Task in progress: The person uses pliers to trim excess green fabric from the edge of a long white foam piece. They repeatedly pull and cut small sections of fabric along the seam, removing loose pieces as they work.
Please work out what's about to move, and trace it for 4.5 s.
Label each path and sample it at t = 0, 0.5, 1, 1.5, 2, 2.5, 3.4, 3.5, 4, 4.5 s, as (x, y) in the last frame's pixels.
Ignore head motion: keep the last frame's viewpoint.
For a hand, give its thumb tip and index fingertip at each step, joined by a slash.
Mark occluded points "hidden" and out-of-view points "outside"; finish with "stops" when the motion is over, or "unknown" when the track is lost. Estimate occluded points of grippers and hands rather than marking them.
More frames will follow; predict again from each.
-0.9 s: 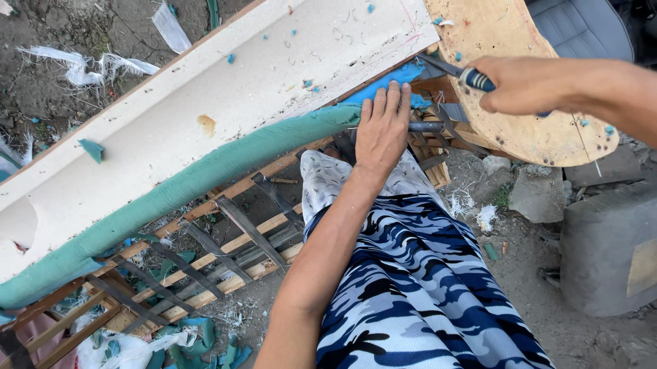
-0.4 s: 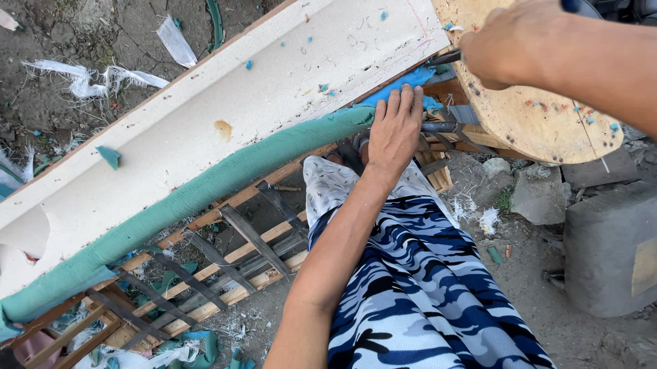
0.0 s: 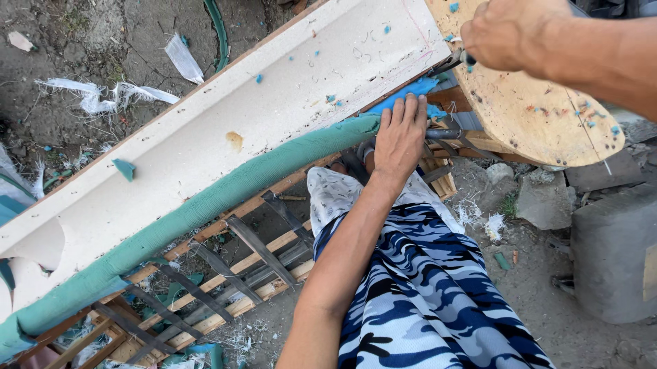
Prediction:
long-nose pliers with blue-grey handles: (462, 57) (470, 30) (491, 51) (452, 68) (486, 51) (469, 62) (490, 34) (498, 43) (499, 51) (505, 57)
dark metal rod tool: (436, 134) (434, 124) (436, 117) (434, 116) (433, 116) (433, 116) (430, 115) (430, 113) (429, 119) (429, 122)
left hand: (424, 121)/(419, 94) (419, 115)/(418, 84) (414, 112)/(420, 85) (413, 111)/(422, 84) (411, 110)/(424, 78) (411, 108)/(422, 81) (404, 111)/(423, 76) (404, 111)/(421, 76) (406, 114)/(422, 80) (409, 114)/(416, 82)
right hand: (485, 44)/(488, 33) (470, 8)/(457, 12) (550, 42)/(545, 35) (510, 80)/(500, 37) (487, 44)/(484, 33) (498, 58)/(500, 48) (522, 38)/(525, 29) (533, 50)/(537, 42) (507, 82)/(506, 73) (523, 86)/(513, 83)

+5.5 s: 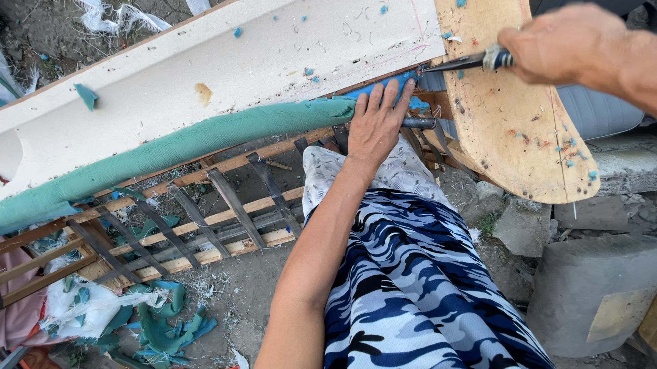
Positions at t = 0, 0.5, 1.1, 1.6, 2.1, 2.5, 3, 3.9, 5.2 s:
long-nose pliers with blue-grey handles: (493, 58) (491, 62) (493, 61) (463, 69) (481, 96) (493, 115) (417, 167) (407, 144) (524, 167)
dark metal rod tool: (413, 123) (413, 121) (413, 126) (410, 127) (405, 132) (403, 134) (346, 52) (408, 40) (489, 188)
left hand: (388, 112)/(408, 80) (391, 110)/(410, 77) (392, 113)/(407, 79) (391, 114)/(406, 82) (386, 117)/(404, 88) (389, 119)/(401, 95) (380, 53)/(385, 53) (439, 46)/(427, 52) (501, 169)/(483, 159)
right hand: (504, 67)/(516, 54) (516, 69)/(526, 66) (520, 60)/(519, 59) (484, 78)/(493, 70) unknown

